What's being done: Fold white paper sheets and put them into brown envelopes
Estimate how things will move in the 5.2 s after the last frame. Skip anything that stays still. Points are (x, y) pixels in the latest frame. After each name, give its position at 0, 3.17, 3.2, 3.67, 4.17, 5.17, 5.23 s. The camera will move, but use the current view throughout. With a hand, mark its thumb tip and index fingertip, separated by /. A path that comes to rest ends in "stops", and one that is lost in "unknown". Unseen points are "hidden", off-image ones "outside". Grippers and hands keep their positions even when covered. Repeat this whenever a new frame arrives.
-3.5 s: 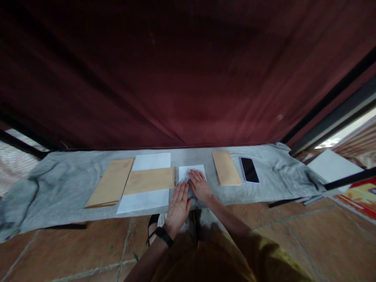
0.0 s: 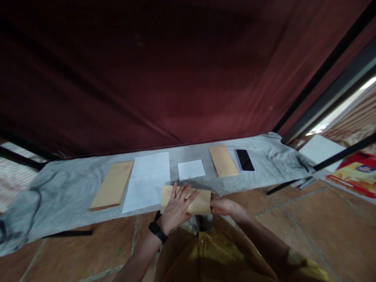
brown envelope: (186, 200) (164, 193) stops
folded white paper: (192, 169) (192, 169) (192, 169) (191, 167) (193, 172) (200, 185) (199, 185)
left hand: (192, 213)/(198, 191) (168, 200)/(173, 178) (168, 200)/(172, 178) (167, 200)/(169, 178) (167, 200)/(168, 178) (170, 199)/(172, 178) (170, 199)/(171, 178)

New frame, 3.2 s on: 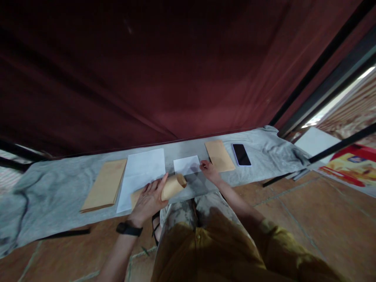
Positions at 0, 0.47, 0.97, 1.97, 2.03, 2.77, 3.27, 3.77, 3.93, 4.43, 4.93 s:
brown envelope: (159, 192) (157, 192) (157, 193) (158, 192) (158, 192) (160, 191) (161, 192) (165, 195) (167, 194) (170, 194) (171, 194)
folded white paper: (187, 165) (187, 164) (189, 169) (196, 181) (196, 181) (191, 182) (188, 185) (191, 186) (192, 187) (192, 182) hidden
left hand: (164, 198)/(168, 176) (163, 198)/(164, 176) (163, 199)/(163, 176) (166, 197)/(167, 176) (166, 197)/(166, 176) (168, 196)/(169, 176) (171, 198)/(173, 177) (175, 202)/(179, 177) (178, 203)/(182, 178) (180, 202)/(185, 178) (181, 201)/(187, 179)

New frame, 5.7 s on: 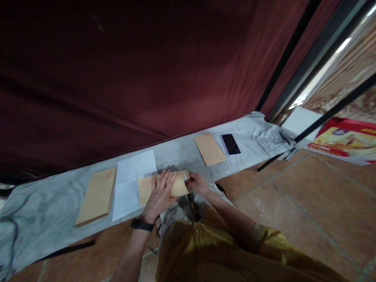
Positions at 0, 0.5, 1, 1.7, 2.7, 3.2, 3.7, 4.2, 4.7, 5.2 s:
brown envelope: (164, 186) (170, 164) (174, 160) stops
left hand: (174, 193)/(175, 173) (180, 185)/(173, 179) (181, 182)/(177, 178) (180, 180)/(177, 177) (181, 179)/(179, 180) (181, 178)/(179, 179) (178, 182)/(173, 178) (181, 185)/(182, 176) stops

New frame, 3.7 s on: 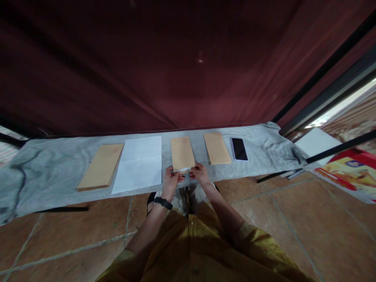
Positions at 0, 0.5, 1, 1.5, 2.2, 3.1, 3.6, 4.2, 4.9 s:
left hand: (180, 172)/(176, 168) (183, 177)/(185, 168) (183, 176)/(184, 170) (181, 176)/(184, 170) (181, 175)/(185, 171) (186, 181)/(188, 171) (189, 183)/(188, 172) (190, 184)/(190, 172) (186, 185)/(187, 175)

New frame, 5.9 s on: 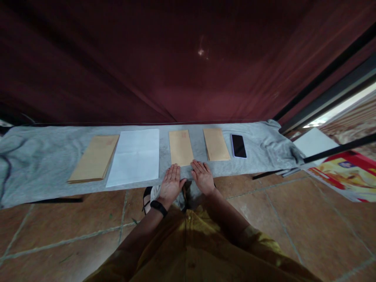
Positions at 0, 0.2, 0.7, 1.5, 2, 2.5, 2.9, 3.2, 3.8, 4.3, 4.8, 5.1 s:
left hand: (184, 179)/(179, 168) (184, 178)/(179, 167) (189, 175)/(189, 165) (180, 177)/(180, 165) (183, 177)/(180, 165) (184, 178)/(179, 165) (190, 176)/(190, 165) (190, 176)/(188, 165) (183, 178)/(178, 166) (183, 178)/(180, 166) (183, 175)/(181, 164) (180, 172)/(178, 165)
right hand: (192, 172)/(190, 164) (192, 172)/(191, 164) (192, 172)/(190, 164) (179, 175)/(179, 166) (187, 173)/(185, 165) (192, 172)/(190, 164) (192, 172)/(190, 164) (192, 172)/(190, 164) (186, 173)/(185, 164) (185, 173)/(184, 165) (187, 171)/(185, 164) (189, 171)/(188, 163)

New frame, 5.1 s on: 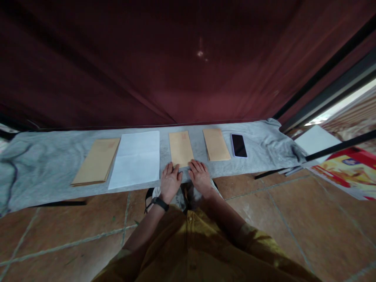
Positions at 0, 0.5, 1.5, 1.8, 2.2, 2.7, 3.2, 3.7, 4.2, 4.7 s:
left hand: (181, 173)/(179, 166) (178, 164)/(174, 158) (179, 163)/(172, 160) (178, 163)/(171, 160) (176, 165)/(172, 161) (175, 167)/(175, 160) (179, 172)/(185, 166) (178, 174)/(183, 166) (172, 177)/(176, 168) (173, 173)/(175, 168)

